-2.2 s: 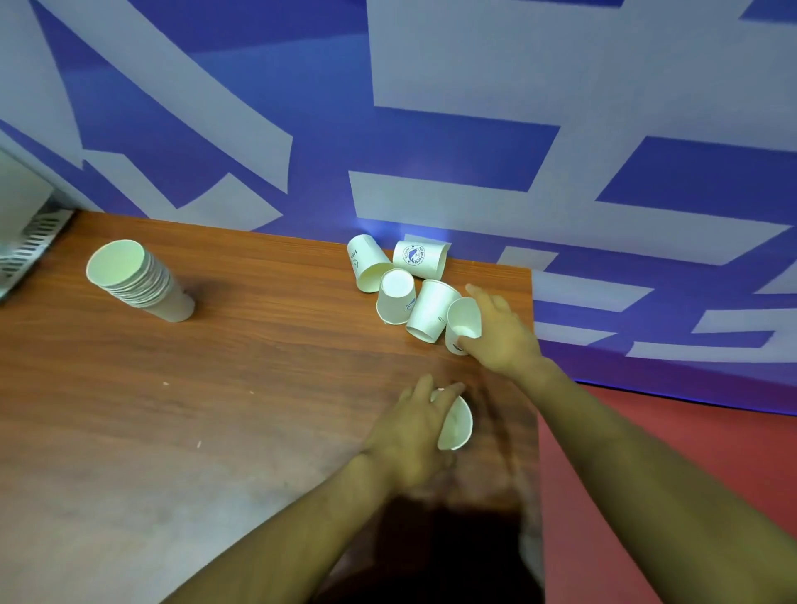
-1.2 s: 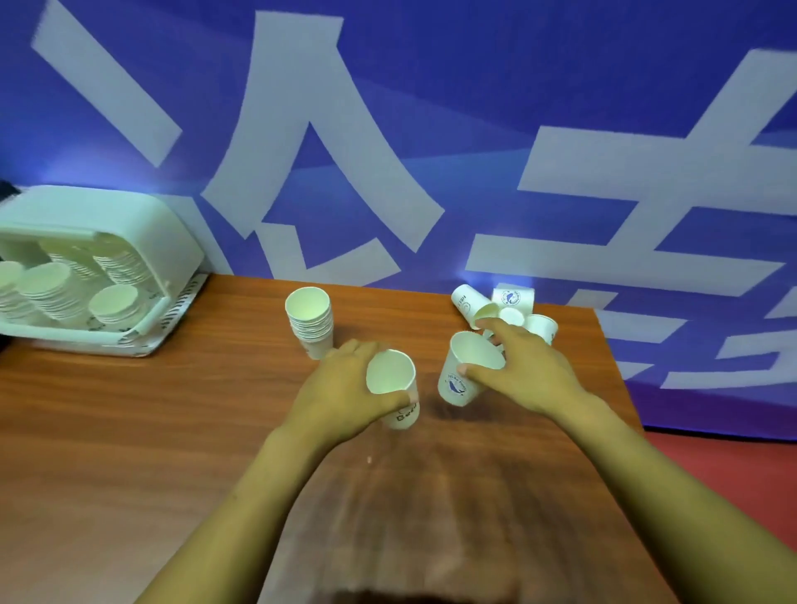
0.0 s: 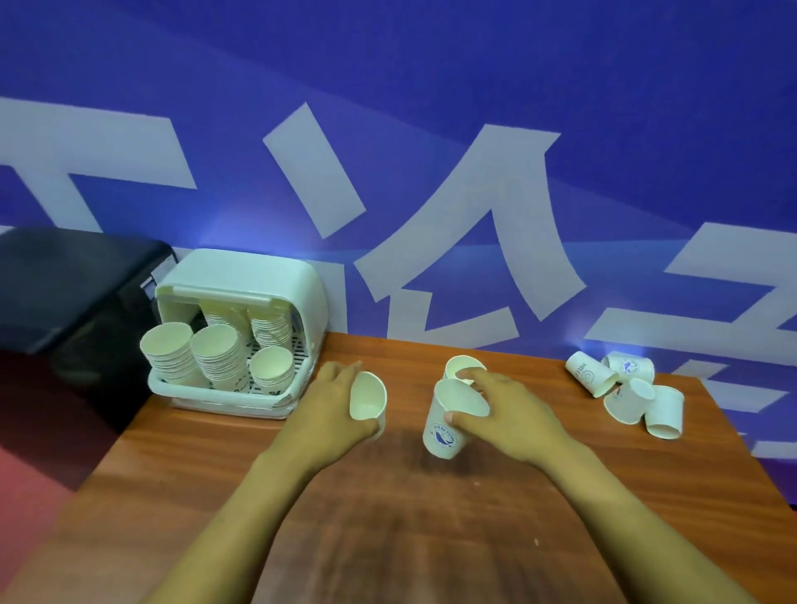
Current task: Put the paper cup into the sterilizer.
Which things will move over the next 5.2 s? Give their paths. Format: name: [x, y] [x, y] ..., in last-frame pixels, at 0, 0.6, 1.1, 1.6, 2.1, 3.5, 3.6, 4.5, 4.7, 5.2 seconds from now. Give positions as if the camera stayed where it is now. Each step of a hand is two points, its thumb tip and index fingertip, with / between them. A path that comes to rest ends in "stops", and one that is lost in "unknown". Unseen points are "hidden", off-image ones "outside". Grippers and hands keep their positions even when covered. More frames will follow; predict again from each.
white paper cup with dark lettering: [367, 401] [241, 341] [261, 347] [246, 344] hidden hidden hidden hidden hidden hidden
white paper cup with blue logo: [452, 417] [318, 390] [332, 380] [256, 316] [238, 338] hidden hidden hidden hidden hidden
white paper cup: [629, 400] [629, 400] [629, 400] [629, 400] [629, 400] [629, 400] [629, 400] [630, 394] [622, 400] [627, 416]
left hand: [381, 419]/[361, 355] [255, 353]/[247, 304] [274, 357]/[274, 316] [225, 347]/[227, 322] [216, 342]/[219, 315] [556, 408]/[546, 387] [573, 406]/[563, 384] [671, 391]/[655, 352] [669, 396]/[644, 366] [663, 404]/[645, 382]
right hand: [446, 410]/[455, 370] [323, 387]/[341, 361] [337, 380]/[354, 359] [261, 336]/[280, 291] [266, 355]/[287, 311] [595, 432]/[585, 416] [613, 427]/[603, 413] [675, 399]/[672, 377] [662, 402]/[661, 387] [675, 410]/[673, 391]

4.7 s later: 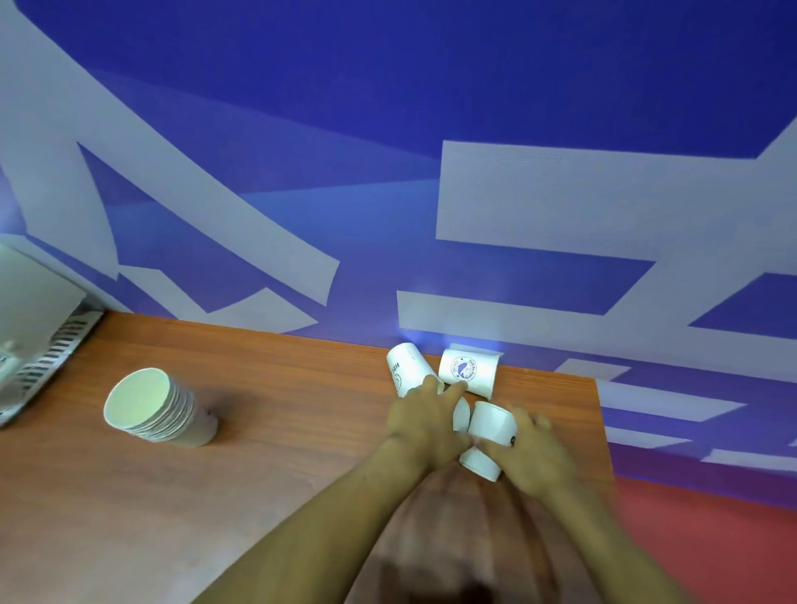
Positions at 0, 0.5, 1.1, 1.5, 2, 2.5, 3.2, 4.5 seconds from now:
white paper cup: [458, 413] [448, 440] [269, 479] [80, 476] outside outside outside outside
white paper cup: [488, 438] [496, 455] [361, 507] [132, 521] outside outside outside outside
left hand: [474, 432]/[464, 377] [446, 449]/[443, 408] [199, 544]/[225, 465] [1, 558]/[7, 438] outside outside outside outside
right hand: [475, 434]/[502, 403] [481, 452]/[506, 415] [352, 531]/[372, 412] [117, 555]/[180, 428] outside/[11, 413] outside outside outside

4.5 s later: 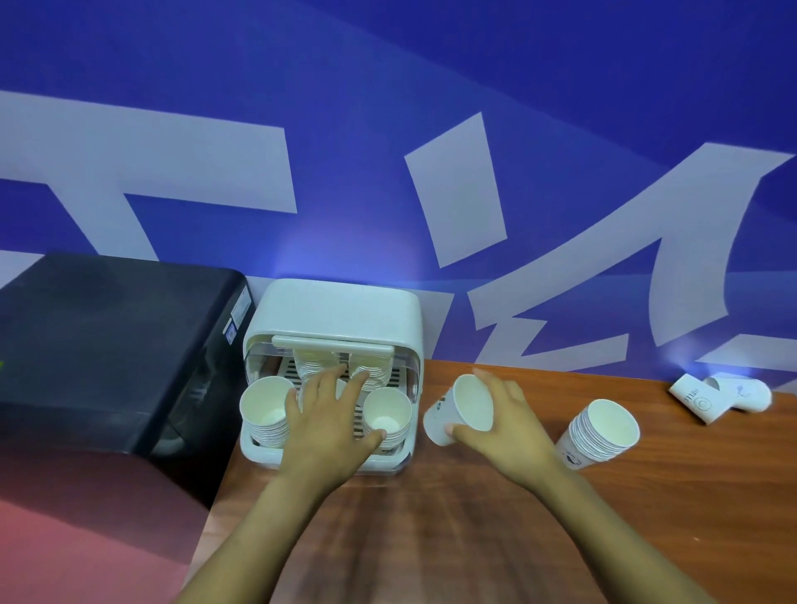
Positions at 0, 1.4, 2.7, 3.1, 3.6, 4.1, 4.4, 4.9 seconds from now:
white paper cup: [458, 410] [425, 437] hidden hidden hidden hidden hidden hidden
white paper cup with dark lettering: [700, 399] [700, 399] [700, 399] [711, 401] [701, 415] [755, 429] [755, 456] [587, 469]
white paper cup with blue logo: [741, 392] [741, 392] [741, 392] [740, 392] [730, 398] [781, 417] [788, 432] [646, 445]
left hand: [384, 423]/[365, 362] [539, 505]/[527, 474] [768, 431]/[757, 394] [721, 405]/[734, 378] [715, 407]/[716, 389] outside/[759, 402] outside/[760, 417] [634, 504]/[580, 430]
right hand: [449, 426]/[473, 363] [596, 538]/[576, 495] outside/[788, 406] [774, 405]/[757, 372] [766, 414]/[751, 388] outside outside [670, 477]/[663, 409]

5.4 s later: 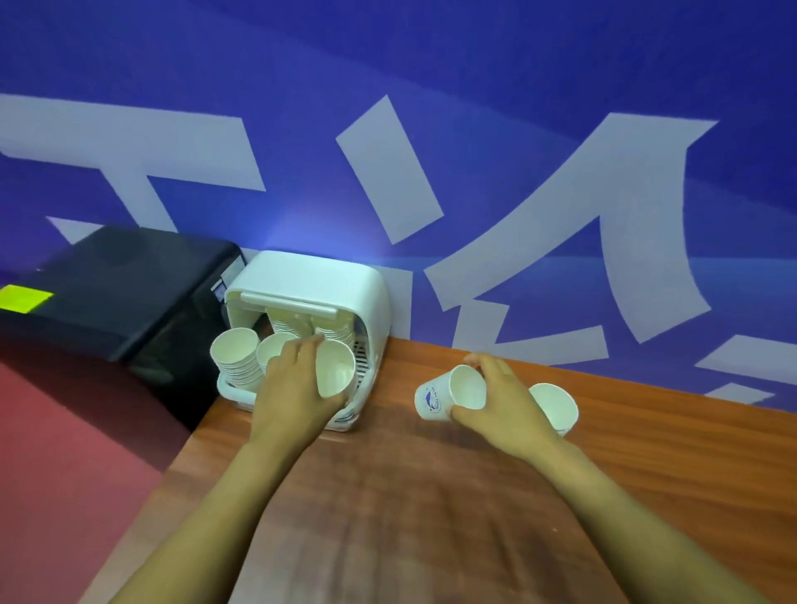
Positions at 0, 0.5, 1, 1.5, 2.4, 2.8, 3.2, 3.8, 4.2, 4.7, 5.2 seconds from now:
white paper cup with dark lettering: [334, 370] [330, 357] [311, 364] hidden hidden hidden hidden hidden hidden hidden hidden
white paper cup with blue logo: [450, 394] [410, 363] [329, 340] [318, 357] hidden hidden hidden hidden hidden hidden hidden
stack of white paper cups: [552, 410] [552, 410] [552, 410] [552, 410] [532, 416] [494, 413] [436, 413] [392, 394] [338, 362] [322, 363] [325, 374]
short stack of white paper cups: [333, 377] [333, 377] [333, 377] [333, 377] [344, 374] [340, 373] [334, 356] stops
left hand: [352, 387]/[322, 335] [340, 373]/[325, 328] [294, 385]/[285, 327] [316, 391]/[313, 333] [344, 387]/[353, 336] [345, 385]/[349, 336] [333, 366]/[337, 326] [325, 376]/[332, 330] [286, 393]/[291, 345] [269, 381]/[281, 345] [260, 361]/[281, 344]
right hand: [449, 409]/[461, 357] [404, 374]/[424, 333] [319, 353]/[337, 306] [375, 380]/[401, 332] [519, 430]/[545, 377] [481, 426]/[502, 379] [423, 428]/[438, 380] [383, 410]/[398, 357] [329, 381]/[341, 325] [311, 379]/[331, 325] [308, 388]/[338, 335]

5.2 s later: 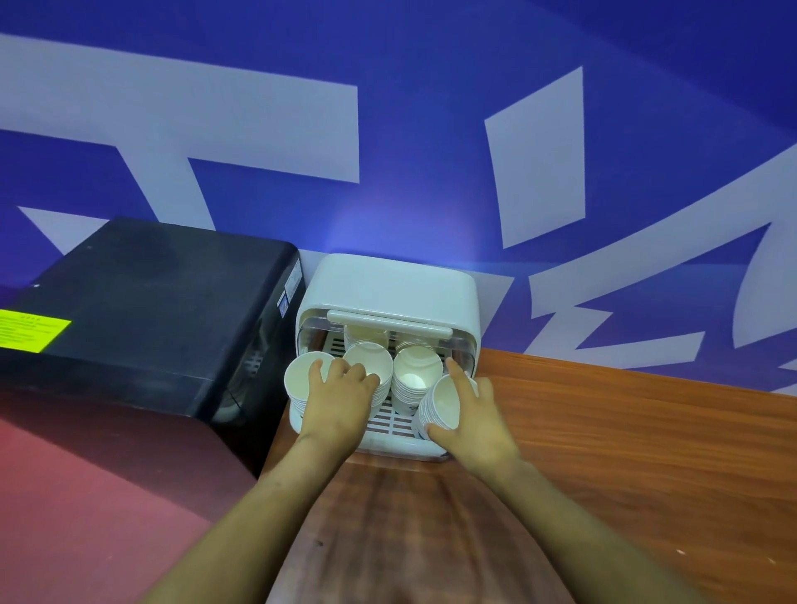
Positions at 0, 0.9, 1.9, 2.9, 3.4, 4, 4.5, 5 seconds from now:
stack of white paper cups: [440, 406] [425, 412] [465, 399] [465, 399] [465, 399] [465, 399] [451, 403] [437, 407]
short stack of white paper cups: [415, 377] [415, 377] [409, 368] [416, 370] [409, 369] [392, 391] [375, 381] [375, 381]
stack of white paper cups: [370, 372] [366, 363] [363, 357] [372, 381] [368, 378] [375, 348] [374, 342] [372, 334]
stack of white paper cups: [306, 380] [306, 380] [306, 380] [306, 380] [306, 380] [306, 380] [318, 370] [327, 359]
left hand: [355, 393]/[372, 369] [373, 390]/[374, 360] [357, 388]/[363, 366] [389, 381]/[373, 360] [356, 397]/[362, 366] [359, 367]/[360, 352] [379, 364]/[389, 345] [369, 384]/[376, 358]
right hand: [424, 425]/[448, 357] [404, 409]/[417, 358] [420, 398]/[413, 381] [430, 392]/[418, 380] [406, 393]/[407, 356] [407, 414]/[408, 413] [400, 396]/[411, 371] [437, 441]/[433, 374]

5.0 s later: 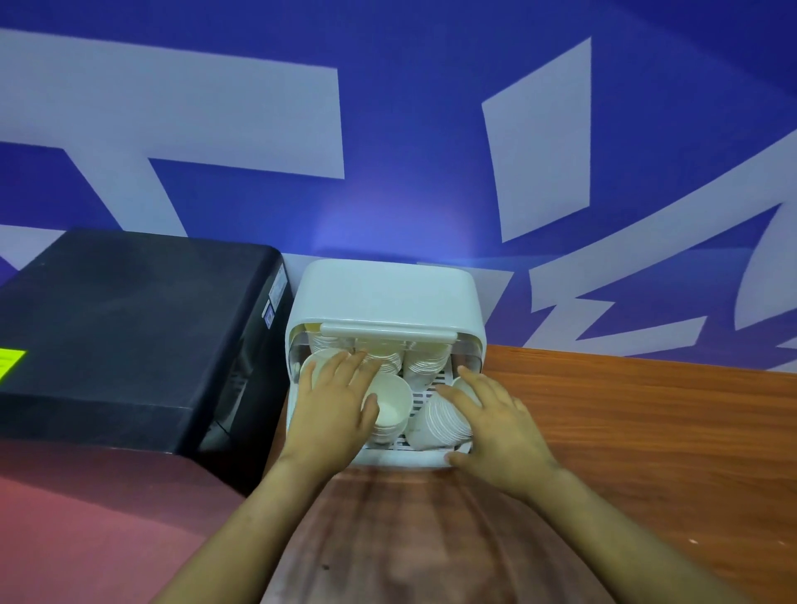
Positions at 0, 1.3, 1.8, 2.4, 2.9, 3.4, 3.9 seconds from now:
stack of white paper cups: [443, 418] [430, 386] stops
stack of white paper cups: [320, 372] [316, 370] [312, 369] [289, 404] stops
clear sterilizer lid with white handle: [387, 333] [387, 333] [387, 333] [398, 332] [393, 392] [380, 442] [381, 455]
left hand: [368, 397]/[373, 367] [366, 434]/[358, 376] [365, 423]/[360, 381] [357, 327]/[365, 309] [337, 412]/[349, 392] [319, 494]/[336, 462] [329, 452]/[348, 432]
right hand: [444, 453]/[435, 381] [445, 437]/[438, 412] [424, 427]/[433, 407] [438, 340]/[432, 312] [439, 423]/[431, 407] [439, 514]/[424, 483] [421, 460]/[412, 440]

